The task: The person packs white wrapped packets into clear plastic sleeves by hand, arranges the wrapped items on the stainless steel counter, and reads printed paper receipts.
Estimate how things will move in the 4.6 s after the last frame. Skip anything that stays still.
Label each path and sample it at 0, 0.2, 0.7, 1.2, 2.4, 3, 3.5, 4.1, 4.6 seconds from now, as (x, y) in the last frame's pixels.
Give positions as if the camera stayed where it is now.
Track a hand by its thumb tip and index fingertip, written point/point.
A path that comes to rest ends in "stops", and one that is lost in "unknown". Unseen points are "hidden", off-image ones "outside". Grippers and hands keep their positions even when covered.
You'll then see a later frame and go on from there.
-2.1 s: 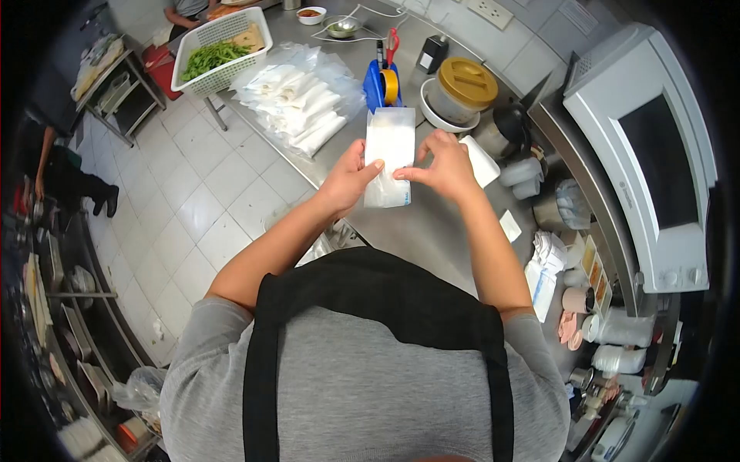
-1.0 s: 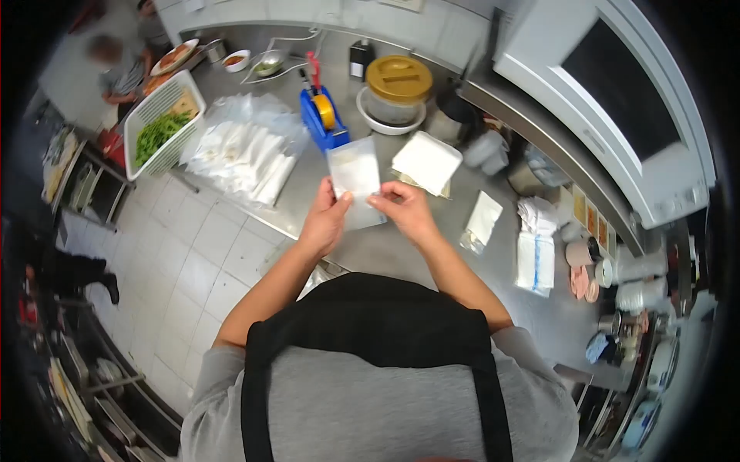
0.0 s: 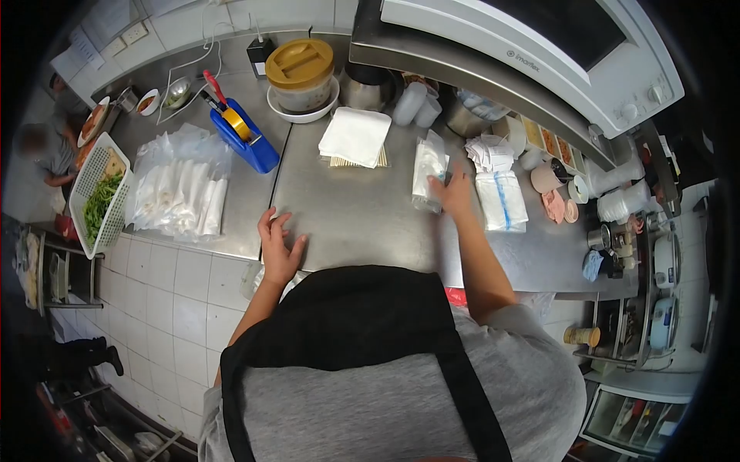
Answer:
white napkin packet in clear plastic sleeve: (429, 170) (426, 165) (448, 155) (456, 138) (448, 142) (443, 158) stops
white napkin packet in clear plastic sleeve: hidden hidden hidden hidden hidden hidden hidden (141, 191) (231, 217)
left hand: (302, 236)/(288, 215) (303, 237)/(289, 214) (306, 239)/(294, 215) (305, 240)/(293, 215) (305, 239)/(291, 216) (130, 207)/(120, 212) (123, 216)/(118, 222) (121, 200)/(118, 198) (273, 227)/(279, 219)
right hand: (434, 176)/(457, 162) (420, 171)/(441, 146) (425, 176)/(437, 151) (461, 155)/(467, 138) (435, 158)/(437, 140) (378, 189)/(376, 176) (378, 189)/(376, 176) (377, 189)/(376, 177) (357, 208)/(351, 185)

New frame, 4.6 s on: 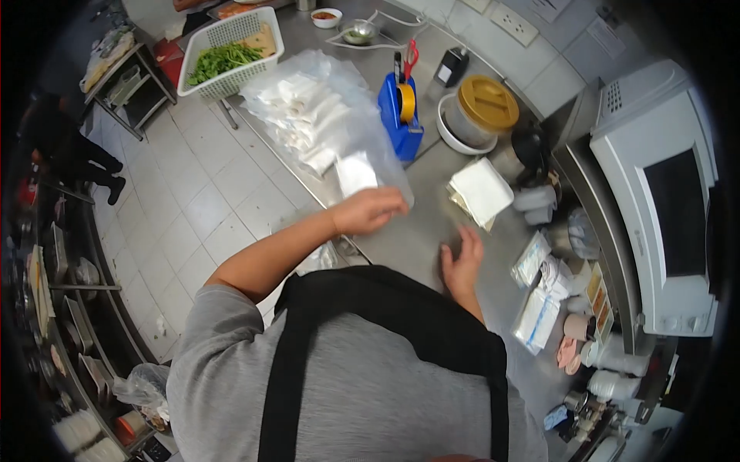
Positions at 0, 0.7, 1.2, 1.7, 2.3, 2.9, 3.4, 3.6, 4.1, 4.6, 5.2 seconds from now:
white napkin packet in clear plastic sleeve: (361, 176) (383, 200) (422, 246) (422, 228) (403, 234) (404, 235) (412, 234) (399, 231) (396, 236) (394, 230) (394, 223)
left hand: (389, 213)/(400, 212) (324, 209)/(305, 172) (363, 239)/(345, 184) (375, 229)/(377, 228) (363, 232)/(357, 234) (359, 217)/(360, 209) (376, 226)/(400, 213) (380, 207)/(406, 206) (387, 215)/(409, 212) (381, 255)/(395, 243) (364, 274)/(390, 264)
right hand: (448, 247)/(460, 228) (424, 185)/(425, 179) (436, 211)/(433, 198) (472, 258)/(472, 255) (451, 250)/(451, 250) (452, 244)/(456, 233) (452, 254)/(460, 240) (438, 279)/(439, 270) (423, 252)/(411, 246) (410, 256)/(403, 250) (411, 258)/(403, 250)

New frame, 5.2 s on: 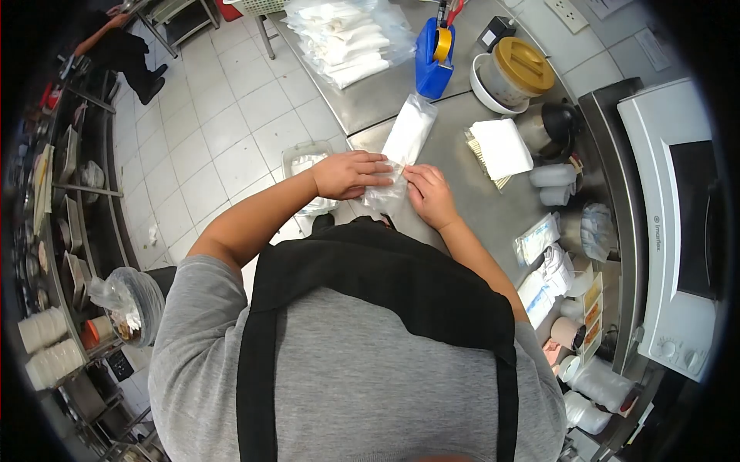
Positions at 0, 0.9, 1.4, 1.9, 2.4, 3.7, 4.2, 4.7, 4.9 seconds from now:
white napkin packet in clear plastic sleeve: (404, 143) (410, 129) (408, 128) (409, 120) (414, 123) (375, 86) (382, 84) (392, 92) (384, 91)
left hand: (359, 189)/(389, 183) (393, 147)/(386, 149) (394, 138)/(385, 139) (393, 132)/(387, 115) (414, 127)/(414, 112) (375, 85)/(371, 76) (383, 83)/(380, 73) (391, 95)/(391, 85) (382, 90)/(379, 81)
right hand: (413, 186)/(406, 174) (401, 167)/(414, 169) (412, 147)/(422, 154) (411, 132)/(417, 137) (432, 125)/(436, 128) (441, 86)/(439, 92) (418, 106)/(429, 107) (405, 109)/(431, 106) (434, 96)/(450, 92)

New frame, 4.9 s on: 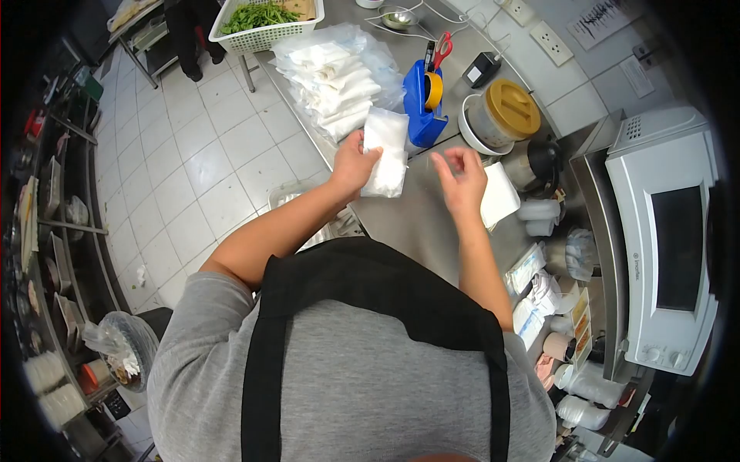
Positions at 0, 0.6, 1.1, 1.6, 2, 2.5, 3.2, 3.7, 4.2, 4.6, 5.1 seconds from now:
white napkin packet in clear plastic sleeve: (385, 152) (390, 151) (375, 158) (414, 206) (546, 264) (515, 245) stops
white napkin packet in clear plastic sleeve: hidden hidden hidden hidden hidden hidden (326, 53) (309, 59) (355, 49) (414, 167) (405, 210)
left hand: (382, 150)/(377, 139) (378, 158)/(377, 141) (363, 194)/(347, 146) (398, 235)/(400, 192) (404, 239)/(416, 207) (392, 227)/(401, 196) (319, 58)/(307, 51) (279, 44)/(273, 48) (388, 72)/(382, 66) (373, 130)/(356, 91) (341, 212)/(350, 210)
right hand: (434, 158)/(448, 152) (389, 171)/(390, 168) (418, 159)/(428, 136) (429, 214)/(440, 201) (550, 271)/(564, 272) (521, 245)/(534, 240) (457, 241)/(473, 226) (434, 241)/(446, 225) (388, 147)/(431, 106) (454, 167)/(443, 161) (444, 249)/(433, 234)

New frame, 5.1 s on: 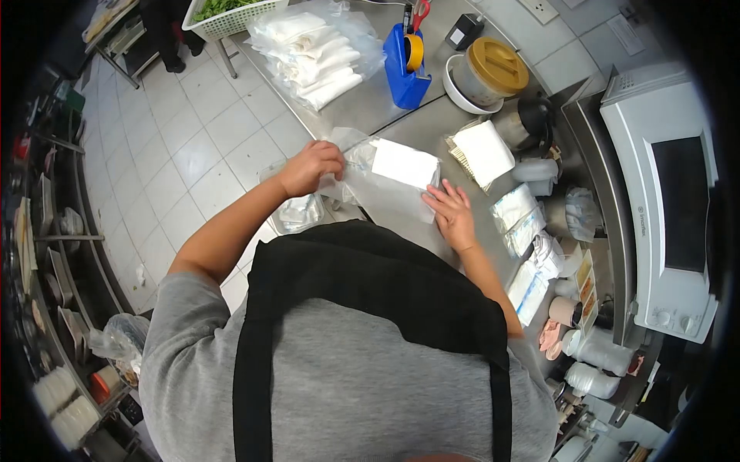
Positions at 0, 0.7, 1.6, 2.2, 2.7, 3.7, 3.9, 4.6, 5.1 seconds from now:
white napkin packet in clear plastic sleeve: (393, 172) (389, 158) (415, 176) (419, 176) stops
left hand: (327, 180)/(336, 177) (341, 138)/(333, 134) (395, 188)/(391, 187) (411, 195)/(398, 184) (412, 192)/(403, 188) (403, 191)/(409, 179) (416, 191)/(412, 177) (421, 171)/(409, 164) (412, 171)/(406, 158)
right hand: (438, 211)/(425, 196) (436, 166)/(442, 170) (414, 190)/(416, 173) (435, 145)/(437, 139) (429, 136)/(431, 133) (428, 163)/(423, 153) (426, 167)/(420, 157) (432, 183)/(431, 166) (429, 181)/(428, 165)

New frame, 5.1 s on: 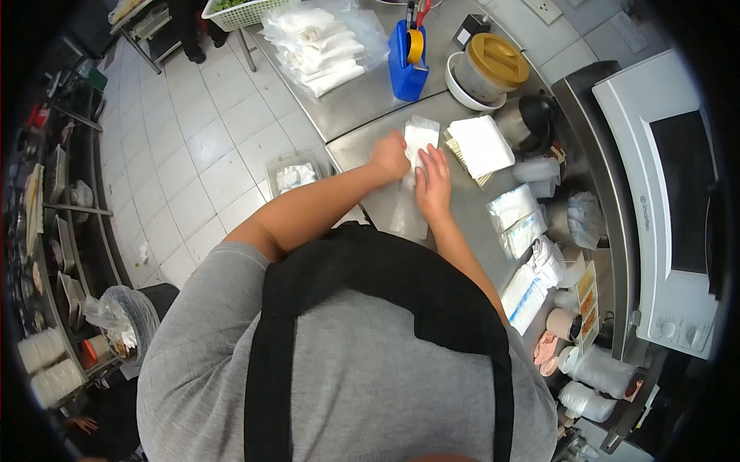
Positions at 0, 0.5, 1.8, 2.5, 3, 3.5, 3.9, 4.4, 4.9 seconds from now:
white napkin packet in clear plastic sleeve: (415, 165) (421, 150) (417, 176) (416, 178) (414, 178) (415, 172) (417, 162) stops
left hand: (406, 159)/(401, 147) (405, 159)/(419, 118) (390, 208)/(404, 199) (392, 229)/(394, 223) (376, 205)/(399, 201) (378, 219)/(399, 202) (398, 187)/(388, 185) (415, 168)/(405, 160) (422, 151)/(407, 147)
right hand: (421, 169)/(421, 152) (406, 178)/(409, 155) (431, 212)/(422, 203) (408, 186)/(402, 168) (421, 192)/(415, 172) (415, 226)/(415, 218) (423, 187)/(426, 187) (428, 172)/(433, 178) (428, 173)/(433, 176)

